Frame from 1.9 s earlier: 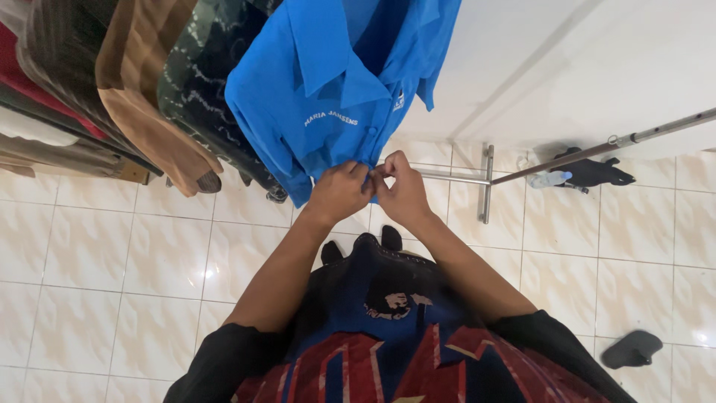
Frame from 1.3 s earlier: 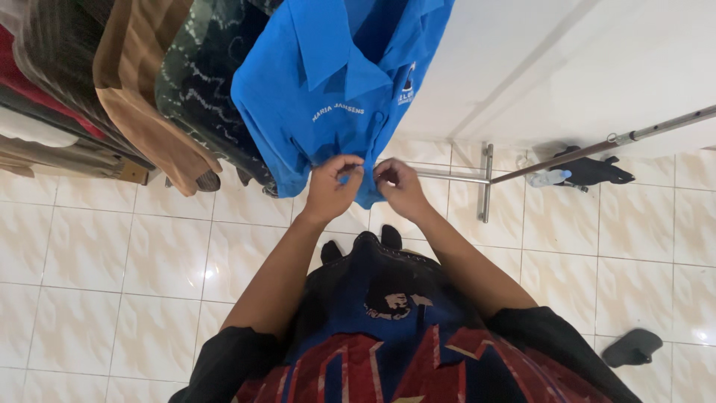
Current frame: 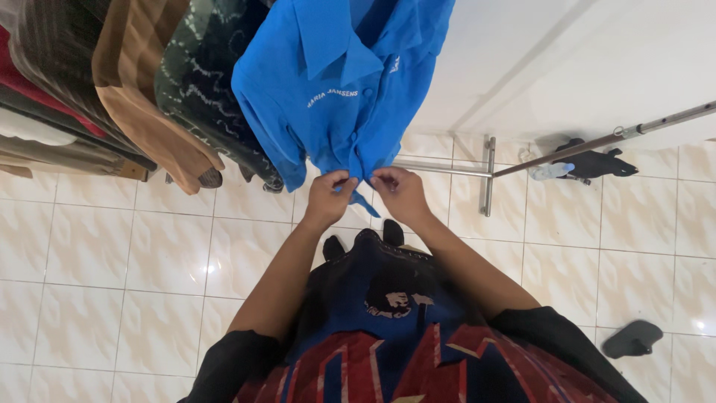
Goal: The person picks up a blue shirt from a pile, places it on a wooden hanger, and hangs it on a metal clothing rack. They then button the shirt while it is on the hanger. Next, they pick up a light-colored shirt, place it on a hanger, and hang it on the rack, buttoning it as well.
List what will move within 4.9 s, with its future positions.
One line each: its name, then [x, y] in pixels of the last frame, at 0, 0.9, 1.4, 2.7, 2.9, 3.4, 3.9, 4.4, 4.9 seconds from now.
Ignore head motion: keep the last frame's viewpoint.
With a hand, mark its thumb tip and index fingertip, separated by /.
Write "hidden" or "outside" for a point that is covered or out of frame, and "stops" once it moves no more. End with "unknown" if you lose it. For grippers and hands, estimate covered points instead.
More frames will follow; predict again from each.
left hand: [356, 179]/[356, 179] [364, 182]/[366, 173] [372, 182]/[373, 172] [374, 184]/[371, 175] [371, 180]/[368, 169] [359, 162]/[361, 153] [368, 163]/[358, 151] [378, 194]/[371, 173] [353, 182]/[350, 175]
right hand: [373, 181]/[375, 175] [375, 176]/[369, 173] [377, 178]/[372, 177] [376, 175]/[375, 164] [375, 173]/[382, 163] [368, 187]/[379, 163] [369, 184]/[372, 183] [382, 172]/[385, 168] [399, 170]/[407, 168]

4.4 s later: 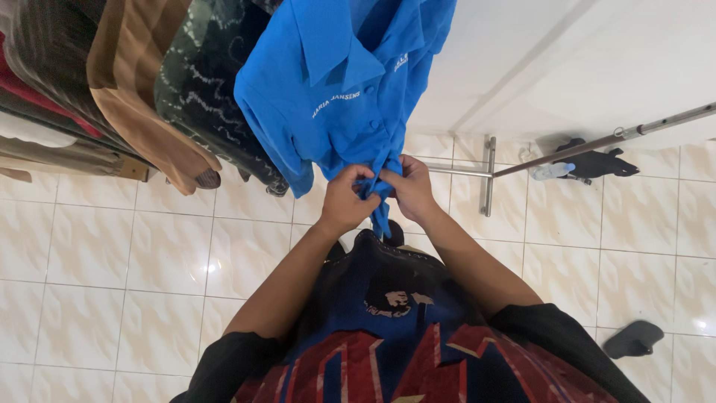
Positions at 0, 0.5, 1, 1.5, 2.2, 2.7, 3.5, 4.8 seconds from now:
left hand: [379, 194]/[371, 174] [354, 182]/[351, 176] [351, 171]/[351, 181] [357, 176]/[359, 181] [373, 190]/[371, 185] [368, 187]/[370, 179] [374, 180]/[376, 171] [374, 179]/[368, 167]
right hand: [383, 172]/[386, 168] [400, 170]/[408, 168] [389, 189]/[405, 182] [383, 210]/[388, 201] [376, 190]/[380, 183] [378, 182]/[377, 175] [383, 173]/[381, 167] [378, 167]/[375, 162]

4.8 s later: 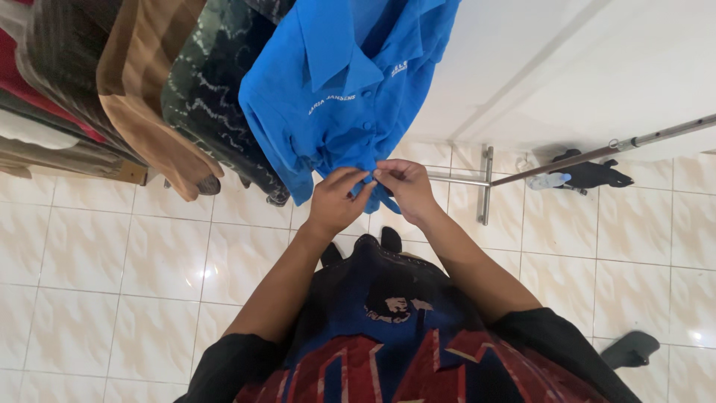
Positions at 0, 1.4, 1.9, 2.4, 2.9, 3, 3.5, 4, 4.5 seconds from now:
blue button-up shirt: [345, 92] [362, 40] [326, 28] [333, 16] [315, 34] [353, 64] [341, 77] [339, 68] [343, 64]
left hand: [373, 185]/[367, 172] [298, 51]/[280, 26] [385, 77]/[368, 45] [369, 73]/[358, 83] [371, 75]/[364, 64] [329, 52]/[322, 33] [269, 86]/[251, 94] [252, 197]/[248, 205] [267, 236]/[249, 235]
right hand: [377, 173]/[374, 168] [391, 35]/[390, 30] [400, 45]/[397, 38] [422, 3]/outside outside outside outside outside [449, 106]/[464, 113]

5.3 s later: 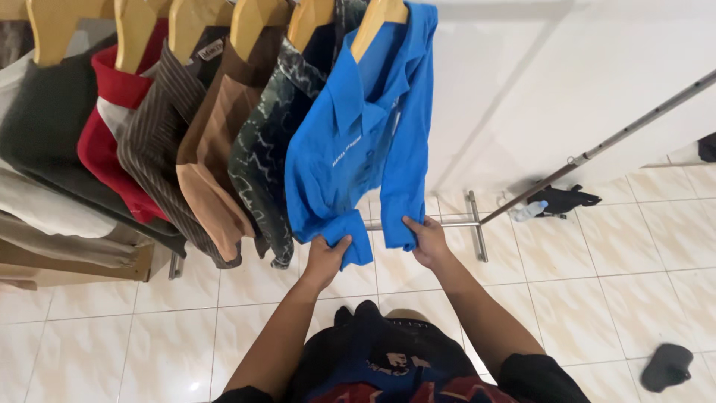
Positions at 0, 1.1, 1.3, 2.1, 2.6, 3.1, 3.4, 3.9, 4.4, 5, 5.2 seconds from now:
blue button-up shirt: [364, 140] [360, 187] [360, 187] hidden hidden hidden hidden hidden hidden hidden hidden
pale peach shirt: outside outside outside outside outside outside outside [38, 99] [53, 170] outside outside
left hand: [350, 235]/[349, 230] [251, 366]/[204, 346] [232, 394]/[179, 381] [213, 371]/[162, 358] [206, 318]/[164, 296] [154, 256]/[120, 231] [134, 227]/[104, 199] [125, 217]/[101, 190] [98, 186]/[101, 172] outside outside
right hand: [405, 217]/[402, 213] [306, 335]/[294, 319] [280, 357]/[270, 342] [252, 318]/[244, 306] [226, 275]/[219, 262] [212, 200]/[210, 190] [181, 179]/[181, 171] [195, 128]/[202, 132] [116, 189]/[112, 178] [159, 140]/[151, 143] [107, 137]/[95, 137]

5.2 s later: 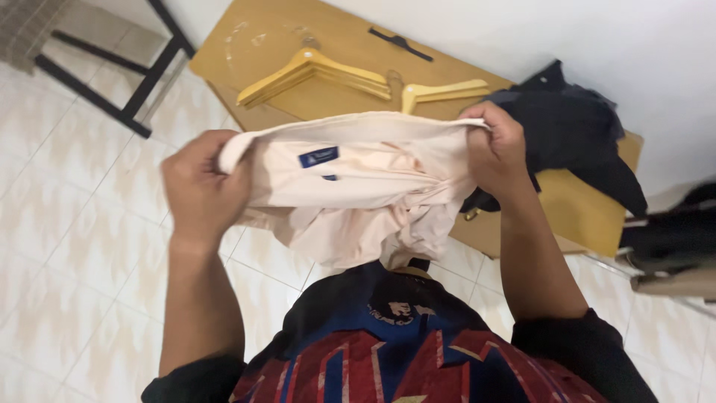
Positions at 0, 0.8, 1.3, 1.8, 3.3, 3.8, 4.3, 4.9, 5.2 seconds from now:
pale peach shirt: [358, 185] [332, 197] [324, 230] [346, 239] [303, 244] [286, 228] [312, 168] [310, 196] [307, 187]
wooden hanger: [414, 93] [414, 93] [414, 93] [414, 93] [356, 148] [300, 157] [297, 164] [270, 173] [247, 157]
left hand: [245, 144]/[243, 133] [240, 198]/[249, 196] [289, 209]/[297, 214] [305, 207]/[322, 203] [278, 211]/[289, 230] [250, 187]/[270, 197] [316, 202]/[311, 189] [265, 243]/[268, 220] [259, 230]/[256, 209]
right hand: [471, 127]/[461, 124] [412, 132]/[408, 122] [398, 202]/[390, 199] [422, 178]/[404, 159] [422, 183]/[452, 155] [355, 257]/[370, 252] [324, 276]/[312, 278] [362, 115]/[347, 104] [349, 162]/[334, 150]

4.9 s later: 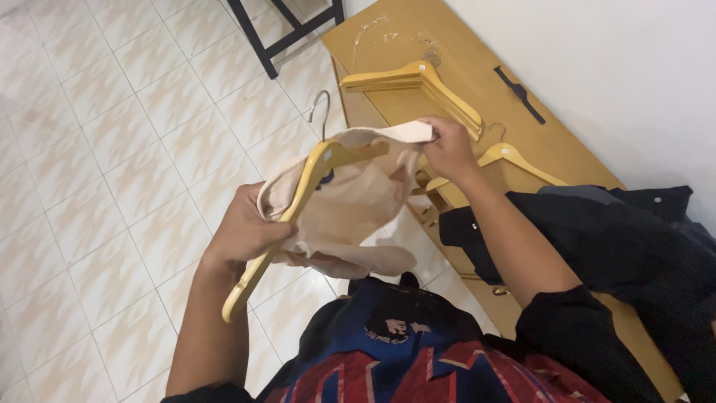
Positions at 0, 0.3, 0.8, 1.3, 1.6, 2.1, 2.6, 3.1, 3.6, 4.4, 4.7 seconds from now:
pale peach shirt: [347, 196] [347, 187] [335, 201] [377, 195] [380, 182] [409, 164] [413, 177] [366, 178] [435, 174] [481, 312] [443, 349]
wooden hanger: [319, 162] [303, 140] [351, 154] [434, 119] [433, 119] [474, 86] [437, 98] [397, 107] [391, 77] [481, 258] [472, 358]
left hand: [290, 225]/[301, 205] [290, 211]/[294, 191] [306, 218]/[315, 202] [287, 142]/[294, 133] [269, 112]/[275, 113] [389, 279]/[403, 261] [391, 132]/[395, 105] [362, 135]/[364, 114] [355, 108]/[363, 93] [442, 262]/[453, 256] [435, 344]/[451, 334]
right hand: [423, 137]/[412, 122] [395, 177]/[384, 161] [387, 172]/[388, 124] [457, 148]/[476, 140] [457, 150]/[491, 144] [483, 128]/[504, 125] [449, 135]/[485, 133] [413, 145]/[455, 118] [535, 219]/[536, 232] [525, 380]/[561, 391] outside

